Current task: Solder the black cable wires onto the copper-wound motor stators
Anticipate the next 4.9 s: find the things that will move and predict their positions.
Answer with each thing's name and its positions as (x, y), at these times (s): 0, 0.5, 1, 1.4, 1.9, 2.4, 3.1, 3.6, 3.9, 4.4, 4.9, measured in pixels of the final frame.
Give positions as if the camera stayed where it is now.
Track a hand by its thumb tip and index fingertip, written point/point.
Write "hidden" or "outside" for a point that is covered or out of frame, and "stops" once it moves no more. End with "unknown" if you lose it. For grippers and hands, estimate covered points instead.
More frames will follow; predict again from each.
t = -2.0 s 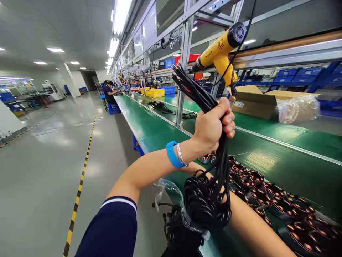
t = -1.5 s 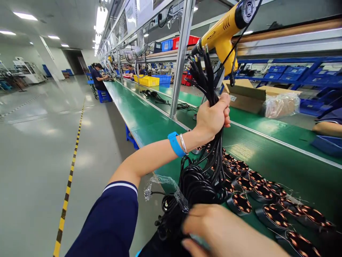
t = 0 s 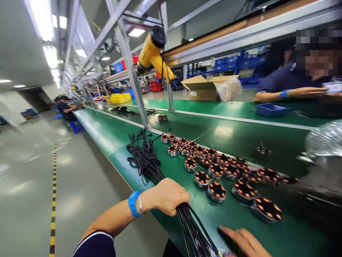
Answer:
bundle of black cables: (152, 168) (162, 178) (156, 169) stops
clear plastic wrap strip: hidden outside (286, 248) (270, 214) hidden hidden hidden hidden hidden hidden hidden
thin silver solder wire: hidden hidden hidden (258, 45) (258, 45) (258, 45) (205, 110) (201, 162) (281, 217) (207, 154) (182, 133)
left hand: (179, 211)/(182, 206) (230, 223)/(225, 214) outside (257, 209)/(252, 201) (262, 214)/(256, 212) (207, 156)/(201, 151) (180, 142)/(181, 138) (153, 128)/(155, 136) (228, 185)/(227, 158) unknown

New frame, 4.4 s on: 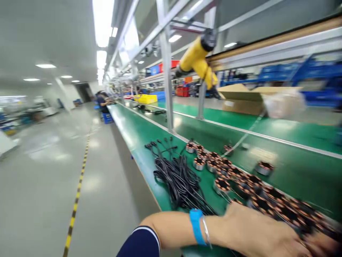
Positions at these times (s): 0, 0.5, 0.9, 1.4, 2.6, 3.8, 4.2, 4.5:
thin silver solder wire: (263, 181) (226, 146) (243, 122) (245, 124) (299, 142) outside outside outside
copper-wound motor stator: (264, 168) (264, 168) (241, 158) hidden outside hidden hidden hidden
copper-wound motor stator: (228, 150) (228, 150) (228, 150) (210, 142) outside outside stops

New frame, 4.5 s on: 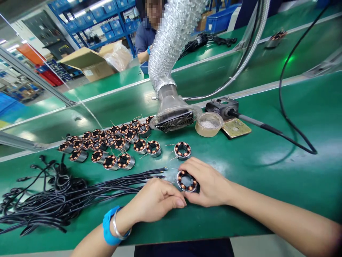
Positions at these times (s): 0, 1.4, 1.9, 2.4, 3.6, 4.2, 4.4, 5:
thin silver solder wire: (90, 113) hidden outside (94, 163) (103, 111) (99, 107) (104, 106) (102, 112)
copper-wound motor stator: (187, 181) (191, 181) (191, 181) (191, 181) (201, 189) (204, 190) (205, 190) (209, 192)
single black cable: hidden hidden (158, 180) (162, 175) (180, 185) (127, 198) (128, 199) (133, 197)
soldering iron: (251, 121) hidden hidden (224, 168) (215, 190) (205, 202) (200, 199) (215, 187)

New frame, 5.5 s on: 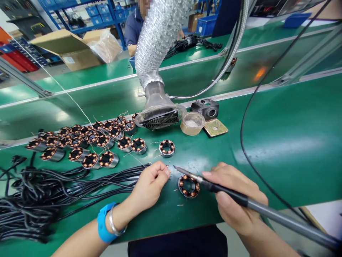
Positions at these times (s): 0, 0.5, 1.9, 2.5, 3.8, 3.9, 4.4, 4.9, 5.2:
thin silver solder wire: (80, 109) (83, 113) (82, 111) (83, 112) (78, 106) (90, 104) (86, 109) (80, 110) (77, 111)
soldering iron: (219, 189) (226, 185) (220, 203) (220, 200) (191, 187) (191, 188) (194, 184) (197, 185) (214, 193)
left hand: (169, 170)/(166, 179) (169, 171)/(166, 181) (170, 171)/(167, 182) (170, 171)/(167, 182) (172, 177)/(167, 187) (173, 177)/(166, 185) (171, 176)/(165, 183) stops
right hand: (215, 191)/(207, 173) (216, 180)/(211, 175) (211, 201)/(204, 192) (213, 201)/(206, 190) (184, 182)/(172, 180) (183, 184)/(172, 180) (181, 184)/(180, 180) (183, 180)/(179, 180) (198, 186)/(194, 174)

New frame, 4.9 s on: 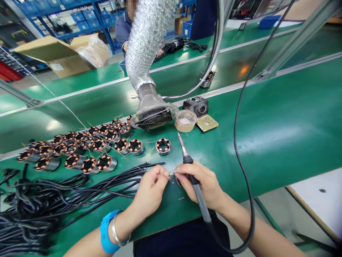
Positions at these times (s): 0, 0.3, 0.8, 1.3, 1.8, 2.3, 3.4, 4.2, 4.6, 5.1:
thin silver solder wire: (75, 116) (72, 117) (80, 117) (81, 117) (82, 119) (83, 117) (83, 117) (84, 117) (78, 120) (82, 117)
soldering iron: (193, 177) (209, 182) (221, 187) (217, 197) (222, 202) (221, 201) (223, 202) (224, 201) (216, 186) (195, 189)
left hand: (168, 172)/(166, 181) (167, 172)/(166, 181) (168, 171)/(165, 182) (169, 172)/(165, 183) (168, 173)/(165, 183) (168, 172)/(165, 183) (169, 172)/(165, 183) (169, 173)/(165, 183) (169, 172)/(165, 185) (171, 177)/(167, 188)
right hand: (180, 174)/(177, 174) (195, 178)/(189, 166) (210, 182)/(204, 175) (208, 194)/(200, 185) (214, 200)/(204, 189) (213, 199)/(202, 189) (215, 201)/(205, 188) (216, 200)/(205, 188) (200, 183)/(197, 172) (184, 183)/(175, 183)

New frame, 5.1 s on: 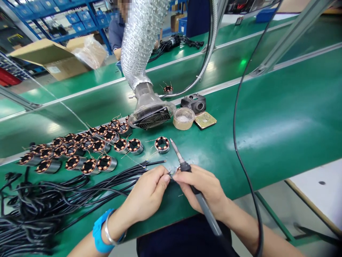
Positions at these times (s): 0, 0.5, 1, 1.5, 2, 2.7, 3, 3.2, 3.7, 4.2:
copper-wound motor stator: (182, 173) (179, 173) (177, 170) (176, 169) (180, 172) stops
soldering iron: (193, 186) (190, 191) (188, 177) (187, 178) (218, 189) (213, 191) (212, 202) (218, 202) (220, 198) (220, 190)
left hand: (170, 175)/(167, 186) (169, 173)/(165, 186) (166, 171)/(165, 183) stops
right hand: (182, 180)/(174, 180) (183, 184)/(173, 181) (179, 174)/(171, 172) (177, 172)/(171, 169) (207, 186)/(198, 173) (204, 188)/(195, 181) (204, 198)/(192, 189) (208, 198)/(196, 188) (211, 194)/(200, 184) (209, 183)/(201, 175)

